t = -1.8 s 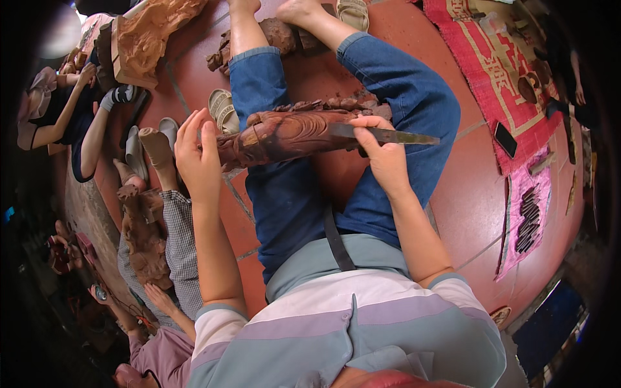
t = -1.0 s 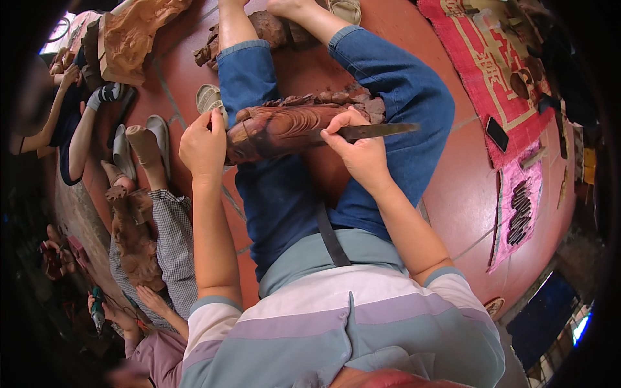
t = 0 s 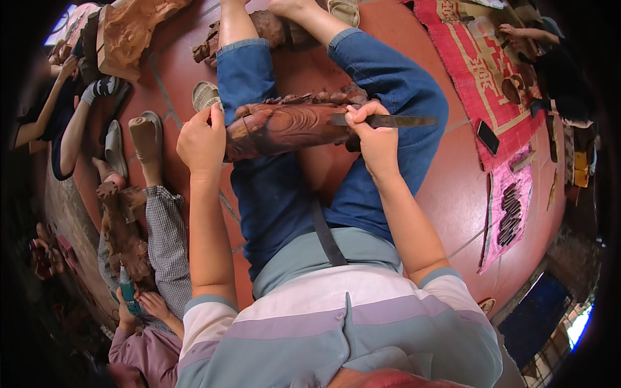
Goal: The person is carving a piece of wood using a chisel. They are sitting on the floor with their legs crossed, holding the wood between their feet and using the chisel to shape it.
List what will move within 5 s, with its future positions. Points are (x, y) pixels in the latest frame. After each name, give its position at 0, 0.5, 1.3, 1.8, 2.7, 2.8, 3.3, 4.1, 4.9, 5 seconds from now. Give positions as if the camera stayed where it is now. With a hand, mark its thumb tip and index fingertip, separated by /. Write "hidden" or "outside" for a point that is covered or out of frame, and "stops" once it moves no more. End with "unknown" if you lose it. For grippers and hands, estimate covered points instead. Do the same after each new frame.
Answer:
reddish-brown carved wooden statue: (289, 126) (288, 126) (289, 125) (270, 125) stops
flat steel chisel blade: (384, 120) (365, 125) (347, 131) (343, 153) (371, 156) (370, 157) (356, 131) (355, 124) (329, 106) (345, 111)
left hand: (214, 106)/(212, 113) (215, 107)/(214, 113) (216, 108)/(214, 114) (314, 188)/(286, 144) (343, 194)/(343, 146) (342, 196)/(343, 148) (347, 180)/(321, 127) (346, 172)/(316, 118) (339, 157)/(304, 107) (343, 160)/(316, 107)
right hand: (345, 115)/(352, 120) (333, 122)/(338, 125) (304, 129)/(306, 133) (324, 144)/(317, 139) (374, 149)/(354, 138) (374, 151)/(355, 139) (338, 125)/(339, 125) (334, 118)/(340, 121) (322, 103)/(327, 101) (331, 103)/(336, 102)

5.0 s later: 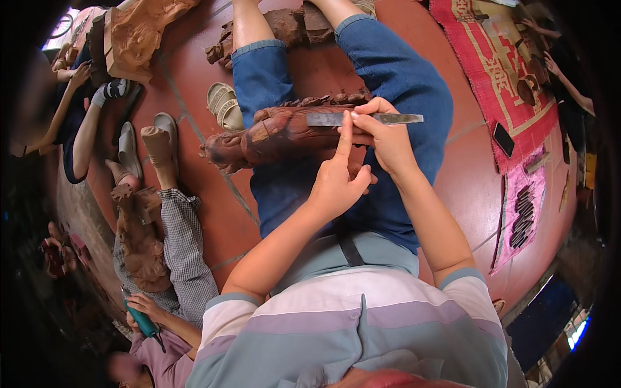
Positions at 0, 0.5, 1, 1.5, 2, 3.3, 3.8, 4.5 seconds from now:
flat steel chisel blade: (366, 119) (355, 107) (366, 115) (348, 119) (370, 111) (347, 118) (371, 119) (371, 115)
left hand: (363, 168)/(337, 114) (362, 163)/(320, 112) (356, 171)/(320, 121) (351, 166)/(304, 122) (364, 169)/(327, 118) (355, 166)/(308, 124) (357, 169)/(324, 117) (359, 170)/(329, 118)
right hand: (351, 111)/(357, 110) (339, 106)/(342, 103) (337, 114)/(340, 108) (322, 116)/(330, 115) (339, 109)/(345, 107) (321, 116)/(329, 113) (340, 111)/(346, 111) (344, 110)/(348, 109)

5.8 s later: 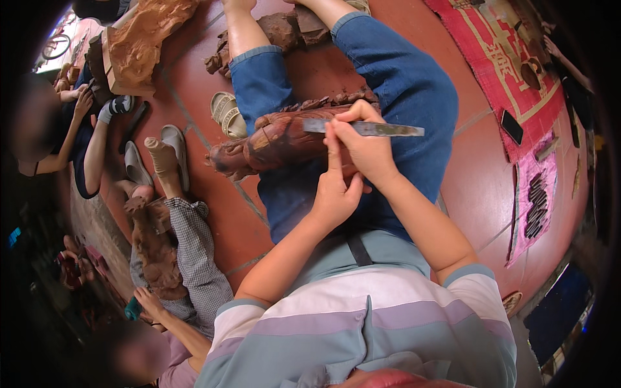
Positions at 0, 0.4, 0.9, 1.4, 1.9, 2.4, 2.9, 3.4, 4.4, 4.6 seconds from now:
flat steel chisel blade: (364, 128) (370, 130) (366, 126) (356, 134) (370, 124) (354, 125) (371, 119) (390, 121) (352, 125) (370, 111)
left hand: (357, 175)/(321, 127) (357, 177)/(325, 128) (354, 174)/(314, 131) (361, 178)/(317, 136) (358, 178)/(324, 127) (358, 174)/(314, 131) (361, 173)/(329, 123) (366, 178)/(343, 123) (360, 170)/(307, 132) (360, 166)/(315, 120)
right hand: (336, 121)/(340, 122) (339, 124)/(346, 122) (332, 123)/(338, 123) (331, 131)/(337, 130) (337, 121)/(344, 122) (326, 124)/(332, 124) (340, 116)/(347, 116) (360, 115)/(360, 111) (319, 128)/(328, 126) (331, 117)/(340, 117)

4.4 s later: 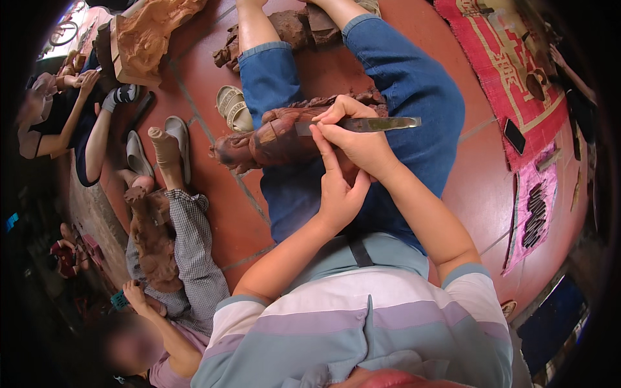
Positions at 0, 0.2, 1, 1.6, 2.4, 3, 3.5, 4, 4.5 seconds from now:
flat steel chisel blade: (359, 125) (377, 112) (354, 97) (369, 87) (354, 85) (348, 70) (354, 87) (369, 86) (364, 101)
left hand: (365, 170)/(314, 129) (365, 166)/(322, 118) (363, 157)/(313, 115) (365, 154)/(325, 106) (362, 154)/(313, 112) (362, 148)/(315, 107) (366, 152)/(320, 109) (366, 156)/(331, 106) (367, 159)/(326, 113)
right hand: (326, 125)/(335, 125) (339, 115)/(348, 116) (325, 109)/(334, 105) (338, 101)/(345, 95) (324, 101)/(332, 95) (322, 98)/(328, 88) (327, 98)/(336, 93) (339, 98)/(346, 92) (337, 104)/(346, 101)

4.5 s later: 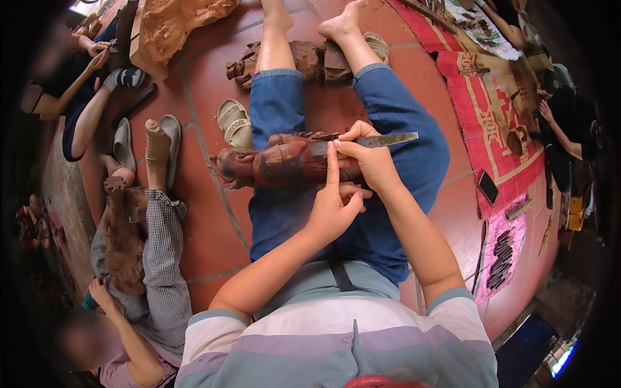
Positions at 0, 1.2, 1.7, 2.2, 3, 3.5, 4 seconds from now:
reddish-brown carved wooden statue: (296, 161) (296, 161) (296, 161) (296, 161) (296, 161) (312, 168) (313, 177)
flat steel chisel blade: (365, 143) (364, 147) (374, 161) (356, 160) (377, 147) (422, 163) (486, 175)
left hand: (358, 194)/(328, 147) (351, 195)/(320, 147) (351, 202)/(332, 151) (346, 198)/(318, 151) (337, 196)/(337, 153) (281, 194)/(283, 145) (219, 127)/(212, 129)
right hand: (340, 141)/(349, 140) (336, 145)/(343, 145) (345, 152)/(353, 155) (335, 152)/(343, 152) (352, 141)/(357, 140) (404, 148)/(397, 139) (485, 158)/(477, 173)

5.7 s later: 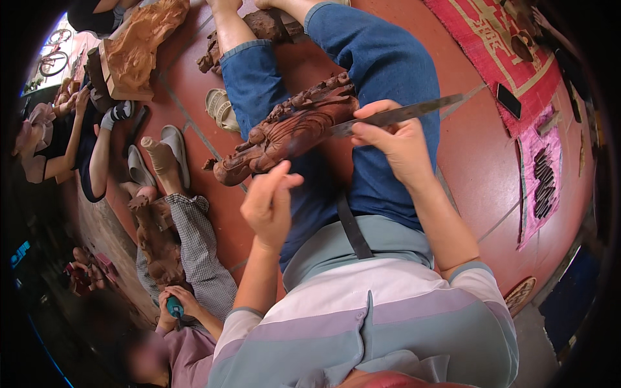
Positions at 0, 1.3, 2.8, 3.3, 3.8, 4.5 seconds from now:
flat steel chisel blade: (396, 114) (358, 118) (353, 89) (341, 99) (343, 96) (418, 103)
left hand: (278, 179)/(281, 161) (344, 177)/(300, 136) (351, 168)/(314, 123) (346, 175)/(295, 134) (349, 173)/(302, 132) (263, 163)/(239, 131)
right hand: (358, 126)/(360, 114) (312, 131)/(317, 128) (317, 116)/(319, 111) (303, 126)/(304, 123) (307, 121)/(309, 119) (375, 95)/(374, 90)

